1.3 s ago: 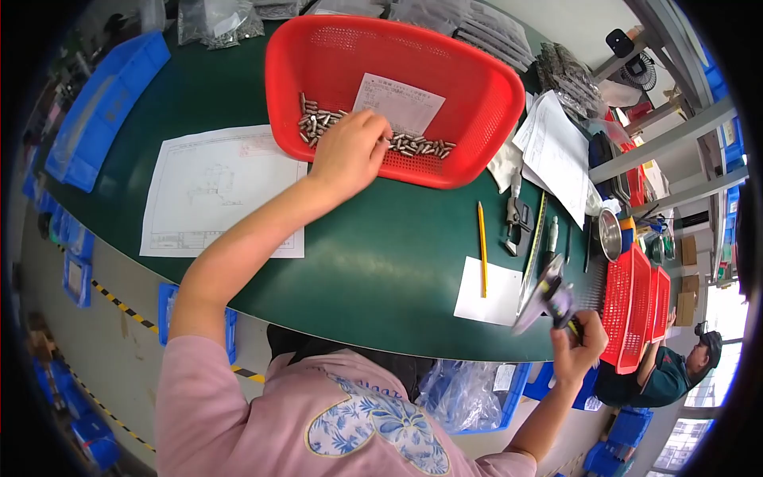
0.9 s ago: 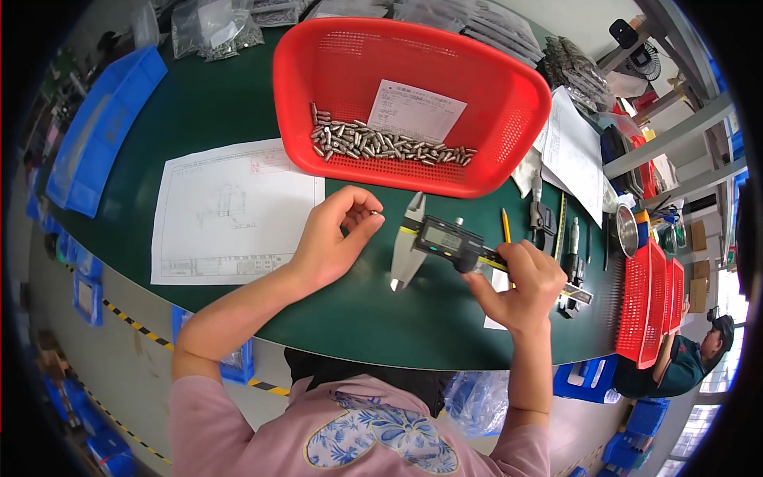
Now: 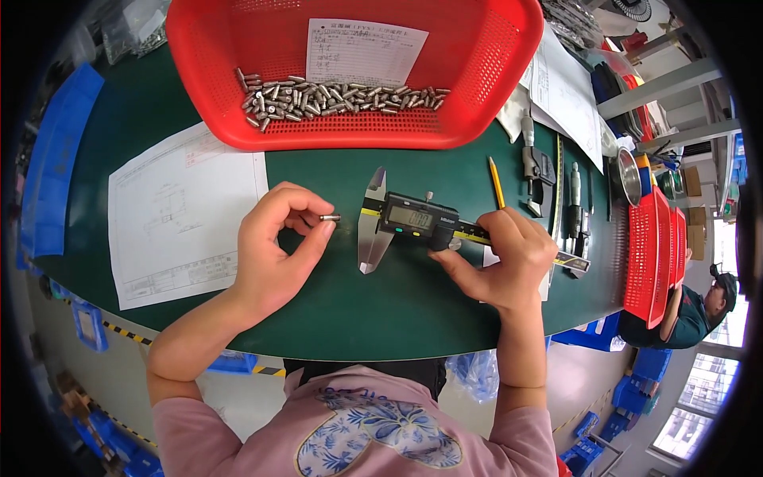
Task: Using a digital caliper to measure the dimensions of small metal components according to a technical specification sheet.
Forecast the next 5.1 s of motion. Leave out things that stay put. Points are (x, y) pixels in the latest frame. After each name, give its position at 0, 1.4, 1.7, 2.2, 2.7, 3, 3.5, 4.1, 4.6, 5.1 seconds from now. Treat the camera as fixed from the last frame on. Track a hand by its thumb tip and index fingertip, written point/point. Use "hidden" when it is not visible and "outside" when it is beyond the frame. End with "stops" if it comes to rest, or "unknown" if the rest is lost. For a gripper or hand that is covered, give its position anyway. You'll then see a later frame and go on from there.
digital caliper: (427, 222) (449, 221) (440, 218) (423, 221) (412, 217) (448, 213) (450, 194) (458, 206) (435, 192) (363, 209)
small metal pin: (330, 218) (364, 249) (363, 244) (352, 252) (343, 248) (383, 247) (362, 246) (360, 248) (354, 250) (361, 266)
left hand: (328, 224)/(324, 212) (357, 260)/(355, 244) (355, 255)/(353, 241) (346, 261)/(342, 240) (340, 261)/(333, 239) (380, 259)/(375, 242) (354, 253)/(361, 237) (350, 258)/(351, 239) (336, 249)/(353, 241) (338, 264)/(350, 258)
right hand: (439, 246)/(489, 240) (463, 239)/(493, 193) (458, 240)/(483, 190) (442, 248)/(466, 219) (432, 247)/(454, 212) (456, 246)/(479, 213) (463, 227)/(477, 182) (466, 237)/(487, 190) (440, 241)/(456, 206) (379, 263)/(387, 269)

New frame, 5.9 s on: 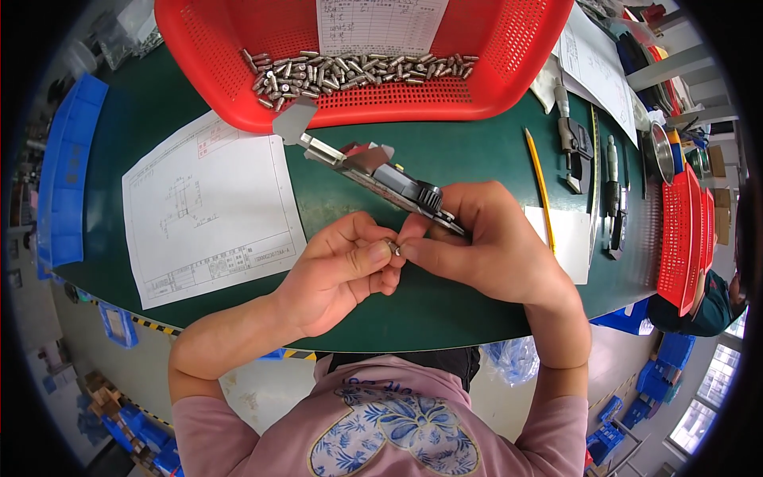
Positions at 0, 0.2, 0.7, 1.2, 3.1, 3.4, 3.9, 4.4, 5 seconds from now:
digital caliper: (399, 186) (401, 186) (434, 190) (501, 164) (470, 183) (466, 184) (460, 186) (535, 143) (528, 139)
small metal pin: (395, 248) (396, 246) (423, 245) (392, 210) (384, 227) (382, 228) (380, 229) hidden hidden
left hand: (375, 245)/(380, 241) (375, 244)/(382, 238) (403, 242)/(411, 239) (390, 224)/(386, 208) (374, 238)/(374, 215) (373, 238)/(372, 217) (376, 242)/(371, 209) (347, 173)/(358, 159) (353, 85)/(355, 79)
right hand: (416, 245)/(420, 249) (416, 242)/(420, 244) (436, 243)/(434, 236) (501, 205)/(520, 149) (488, 223)/(506, 179) (487, 223)/(511, 188) (484, 222)/(512, 200) (537, 186)/(558, 158) (535, 182)/(561, 160)

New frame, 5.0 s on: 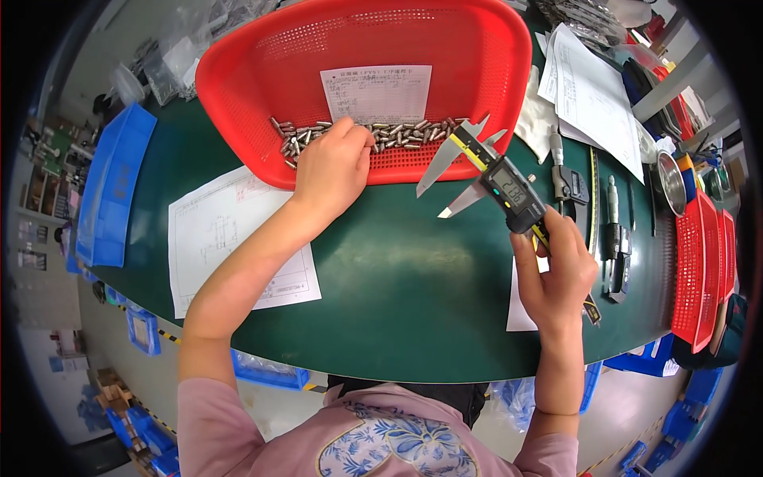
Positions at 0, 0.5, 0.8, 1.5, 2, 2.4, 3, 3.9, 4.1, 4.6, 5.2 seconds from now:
digital caliper: (511, 193) (504, 199) (492, 207) (474, 231) (460, 244) (455, 246) (462, 227) (523, 199) (511, 214) (477, 237) (456, 244)
handful of small metal pins: hidden (389, 231) (385, 263) (356, 261) (352, 262) (351, 262) (389, 257) (391, 247) (392, 245) (366, 251) (362, 259)
left hand: (364, 149)/(365, 144) (380, 209)/(392, 211) (378, 244)/(394, 247) (385, 267)/(380, 248) (386, 265)/(381, 253) (380, 266)/(376, 257) (379, 255)/(380, 248) (409, 225)/(412, 230) (414, 254)/(410, 243) (400, 263)/(399, 251) (389, 267)/(390, 253)
right hand: (519, 234)/(542, 210) (509, 241)/(533, 218) (497, 249)/(520, 226) (485, 268)/(506, 236) (482, 274)/(502, 238) (479, 277)/(504, 253) (484, 260)/(499, 229) (528, 238)/(543, 210) (517, 246)/(531, 215) (489, 267)/(504, 231) (478, 274)/(503, 254)

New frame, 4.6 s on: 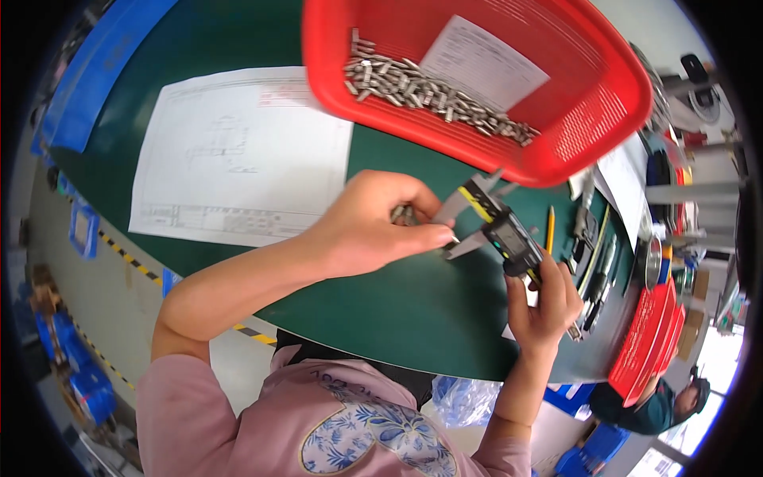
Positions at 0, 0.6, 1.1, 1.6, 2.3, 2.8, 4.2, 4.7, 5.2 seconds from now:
digital caliper: (510, 242) (492, 241) (507, 233) (504, 235) (557, 219) (551, 220) (492, 233) (504, 233) (495, 229)
handful of small metal pins: (407, 216) (407, 225) (400, 221) (404, 224) (415, 101) (416, 94) (412, 221) stops
left hand: (444, 243)/(439, 228) (435, 244)/(434, 228) (431, 242)/(434, 226) (431, 247)/(432, 230) (433, 118)/(432, 113) (441, 118)/(429, 104) (432, 241)/(431, 223) stops
right hand: (510, 273)/(538, 247) (500, 276)/(531, 267) (507, 271)/(535, 254) (505, 271)/(536, 267) (549, 256)/(575, 247) (545, 256)/(567, 249) (500, 272)/(529, 265) (504, 271)/(537, 265) (505, 269)/(534, 262)

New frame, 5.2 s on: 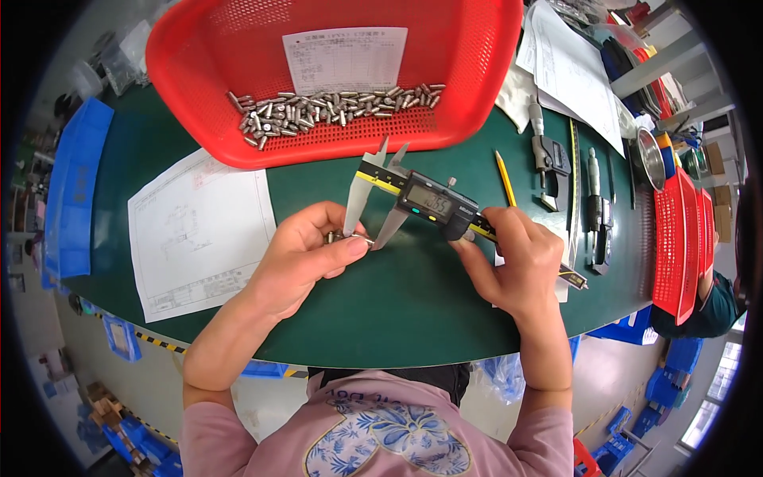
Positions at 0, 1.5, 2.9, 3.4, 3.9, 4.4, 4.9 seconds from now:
digital caliper: (435, 205) (436, 227) (443, 208) (476, 185) (514, 162) (542, 161) (491, 171)
technical drawing sheet: (199, 233) (199, 233) (199, 233) (199, 233) (199, 233) (199, 233) (178, 241)
left hand: (360, 243)/(358, 229) (367, 254)/(361, 236) (363, 248)/(361, 233) (370, 230)/(367, 222) (377, 108)/(372, 104) (377, 136)/(370, 126) (304, 290)/(295, 281)
right hand: (465, 240)/(492, 221) (465, 252)/(479, 218) (459, 245)/(493, 231) (485, 228)/(507, 201) (516, 205)/(535, 187) (539, 198)/(557, 172) (491, 213)/(514, 176)

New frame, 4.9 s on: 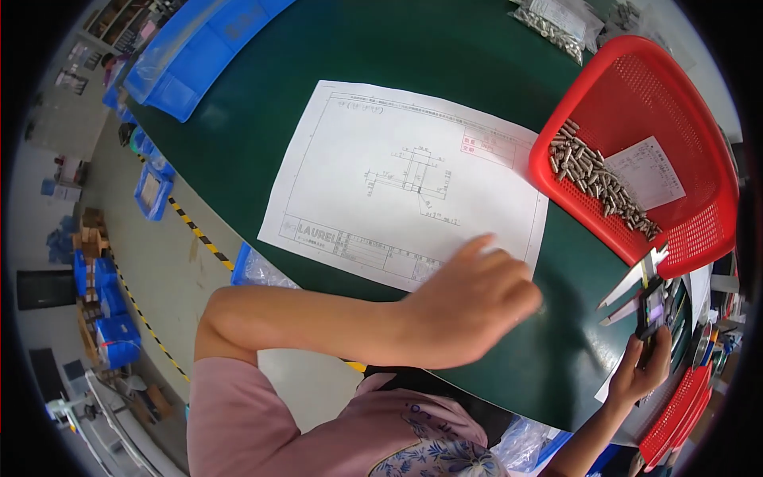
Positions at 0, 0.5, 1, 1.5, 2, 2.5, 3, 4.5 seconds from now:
digital caliper: (651, 310) (644, 313) (621, 354) outside outside hidden hidden outside
technical drawing sheet: (403, 185) (457, 259) (618, 393) stops
green plastic basket: hidden hidden hidden hidden outside hidden hidden (640, 465)
small batch of metal pins: hidden hidden hidden outside outside (646, 471) (663, 387) (613, 255)
left hand: (512, 325)/(521, 317) (487, 385)/(494, 381) (372, 238)/(365, 215) (365, 137)/(362, 121) (597, 155)/(604, 145) (630, 389)/(615, 391) (650, 343)/(650, 363) (595, 203)/(606, 202)
right hand: (636, 337)/(658, 321) (627, 339)/(647, 329) (609, 374)/(620, 385) outside outside unknown

